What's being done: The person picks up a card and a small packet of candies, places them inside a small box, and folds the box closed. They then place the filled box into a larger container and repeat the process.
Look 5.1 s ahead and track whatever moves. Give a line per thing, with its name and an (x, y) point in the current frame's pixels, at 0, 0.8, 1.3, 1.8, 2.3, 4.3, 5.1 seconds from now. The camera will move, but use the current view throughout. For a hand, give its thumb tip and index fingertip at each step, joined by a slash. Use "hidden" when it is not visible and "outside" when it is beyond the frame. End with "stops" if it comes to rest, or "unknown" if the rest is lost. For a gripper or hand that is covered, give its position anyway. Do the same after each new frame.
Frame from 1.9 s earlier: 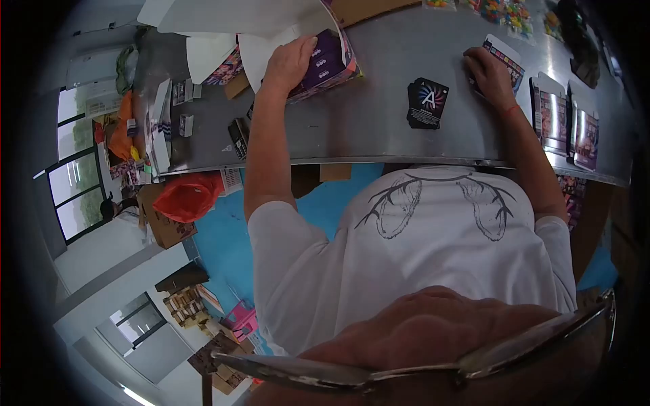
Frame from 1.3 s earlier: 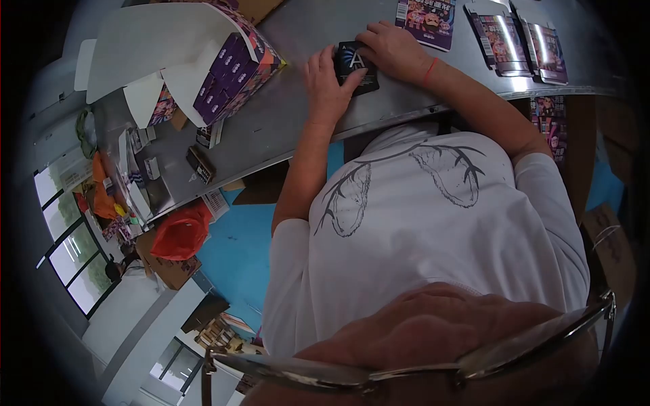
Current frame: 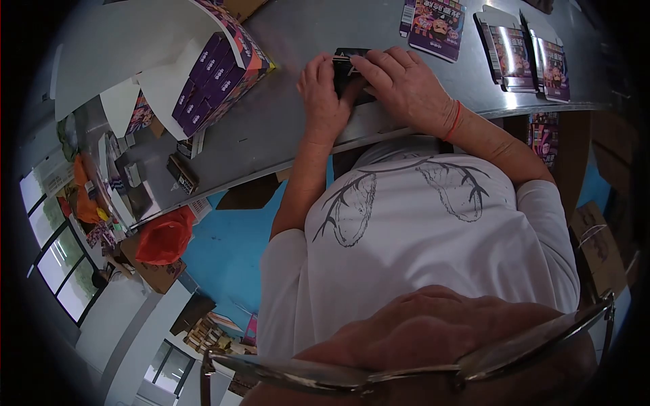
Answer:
black cards with A logo: (348, 67) (345, 66) (344, 64) (342, 64) (341, 69) outside hidden
left hand: (362, 81)/(339, 59) (360, 82)/(334, 58) (360, 83)/(333, 58) (360, 82)/(335, 60) (364, 82)/(339, 58) outside (423, 8)/outside

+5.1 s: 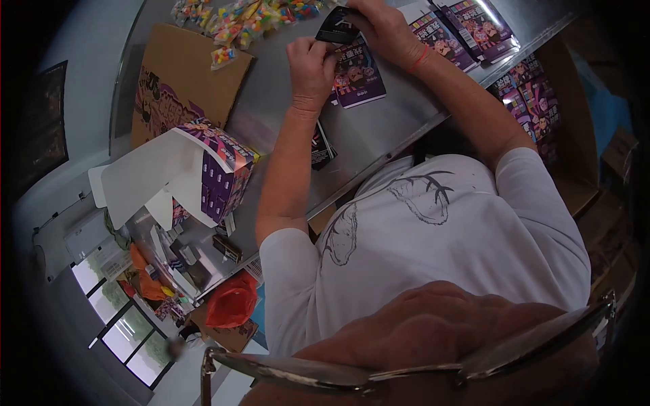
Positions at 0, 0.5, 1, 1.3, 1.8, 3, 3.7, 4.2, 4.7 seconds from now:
small purple printed box: (355, 73) (360, 74) (354, 80) (352, 76) (346, 78) (309, 67) (304, 61) (300, 66) (301, 67)
left hand: (338, 57)/(333, 47) (339, 56)/(332, 51) (342, 53)/(337, 49) (333, 46)/(326, 43) (327, 47)/(320, 43) (300, 68)/(299, 58) (295, 73)/(296, 63) (273, 64)/(278, 57) (273, 64)/(270, 58)

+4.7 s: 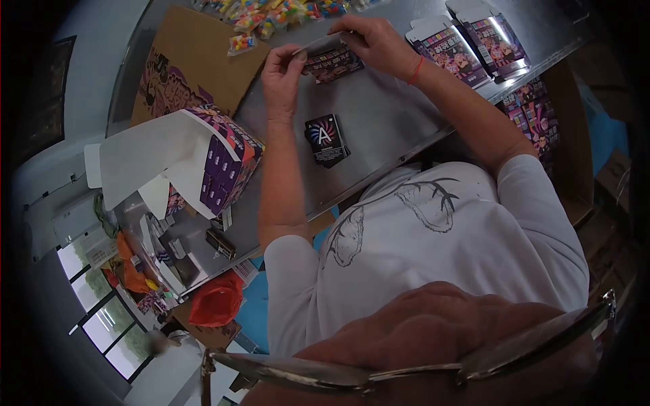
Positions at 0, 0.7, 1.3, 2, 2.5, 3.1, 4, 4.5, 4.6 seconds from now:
small purple printed box: (331, 59) (332, 63) (331, 67) (347, 69) (351, 67) (350, 70) (353, 73) (348, 73) (346, 75)
left hand: (301, 54)/(298, 48) (309, 61)/(305, 54) (330, 72)/(324, 62) (311, 63)/(313, 51) (316, 68)/(320, 57) (318, 66)/(319, 59) (327, 73)/(324, 65) (344, 73)/(336, 60) (338, 77)/(329, 63)
right hand: (341, 35)/(335, 29) (345, 51)/(340, 41) (359, 50)/(355, 38) (354, 48)/(356, 33) (367, 49)/(359, 40) (363, 50)/(359, 41) (372, 62)/(368, 51) (363, 65)/(359, 53) (362, 63)/(357, 51)

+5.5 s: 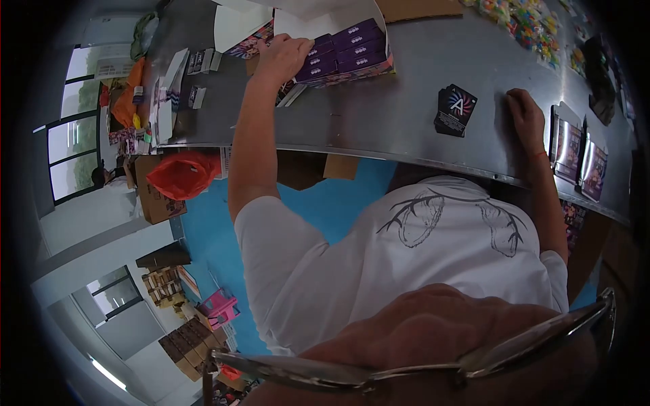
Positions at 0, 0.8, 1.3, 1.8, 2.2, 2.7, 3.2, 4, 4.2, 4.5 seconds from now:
black cards with A logo: (456, 108) (463, 114) (463, 113) (463, 111) (462, 110) (460, 109) (460, 108) (558, 81) (550, 63) (551, 76)
left hand: (305, 49)/(308, 43) (463, 123)/(458, 88) (463, 127)/(460, 88) (463, 127)/(456, 87) (463, 126)/(453, 93) (461, 127)/(454, 99) (462, 126)/(454, 100) (458, 123)/(454, 112) (456, 121)/(454, 112) (452, 113)/(453, 106)
right hand: (511, 98)/(511, 93) (482, 106)/(484, 97) (485, 123)/(485, 101) (481, 131)/(481, 104) (480, 133)/(478, 102) (480, 137)/(473, 107) (479, 137)/(476, 108) (566, 84)/(567, 82) (559, 59)/(563, 56) (562, 80)/(565, 79)

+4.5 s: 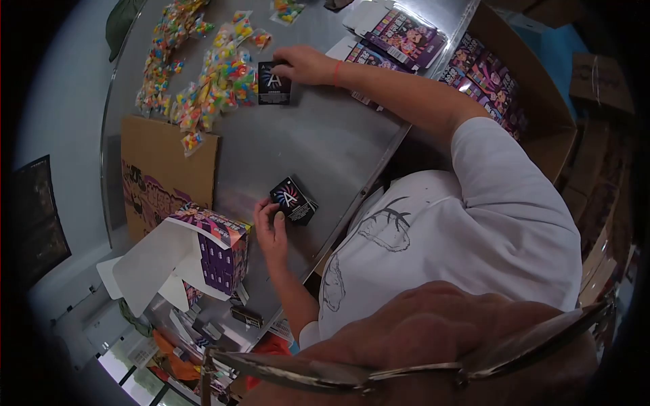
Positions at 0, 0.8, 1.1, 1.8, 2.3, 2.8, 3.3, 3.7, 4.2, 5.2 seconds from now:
small purple printed box: hidden (373, 70) (351, 99) (337, 128) (337, 128) (337, 128) (337, 128) (338, 128) (331, 129) (320, 140)
black cards with A logo: (274, 82) (330, 37) (310, 62) (300, 70) (287, 97) (286, 104) (304, 91) (304, 93) (301, 102) hidden
small packet of colorful candies: hidden (268, 84) (268, 84) (265, 85) (255, 100) hidden hidden hidden hidden hidden
stack of flat purple boxes: (372, 67) (360, 78) (338, 109) (350, 129) stops
stack of flat purple boxes: (403, 37) (409, 36) (399, 43) (393, 51) stops
left hand: (280, 212)/(276, 207) (357, 117)/(351, 89) (329, 142)/(327, 118) (249, 87)/(243, 79) (234, 103)/(236, 97) (277, 108)/(269, 89) (327, 134)/(295, 113) (326, 137)/(307, 116) (306, 125)/(304, 120) (297, 120)/(291, 117)
right hand: (278, 70)/(281, 62) (335, 37)/(338, 34) (320, 55)/(324, 54) (316, 61)/(314, 66) (300, 87)/(299, 87) (293, 95)/(286, 80) (307, 90)/(300, 73) (305, 96)/(298, 78) (313, 77)/(306, 62) (298, 105)/(289, 88)

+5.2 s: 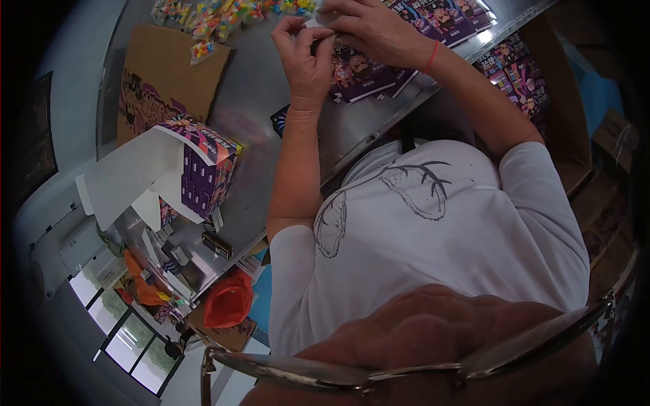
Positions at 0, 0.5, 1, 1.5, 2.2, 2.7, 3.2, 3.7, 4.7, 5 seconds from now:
small purple printed box: (357, 64) (323, 53) (292, 58) (264, 62) stops
left hand: (335, 37)/(329, 32) (318, 54)/(309, 45) (283, 63)/(284, 50) (266, 72)/(266, 62) (254, 76)/(253, 65) (235, 66)/(241, 58) (236, 70)/(238, 66) (244, 71)/(241, 64) (268, 71)/(257, 65) (260, 68)/(248, 64)
right hand: (344, 19)/(337, 0) (319, 19)/(309, 2) (312, 46)/(303, 43) (284, 52)/(279, 41) (291, 61)/(286, 47) (271, 43)/(267, 35) (263, 43)/(266, 37) (272, 49)/(268, 42) (280, 32)/(279, 29) (287, 23)/(299, 28)

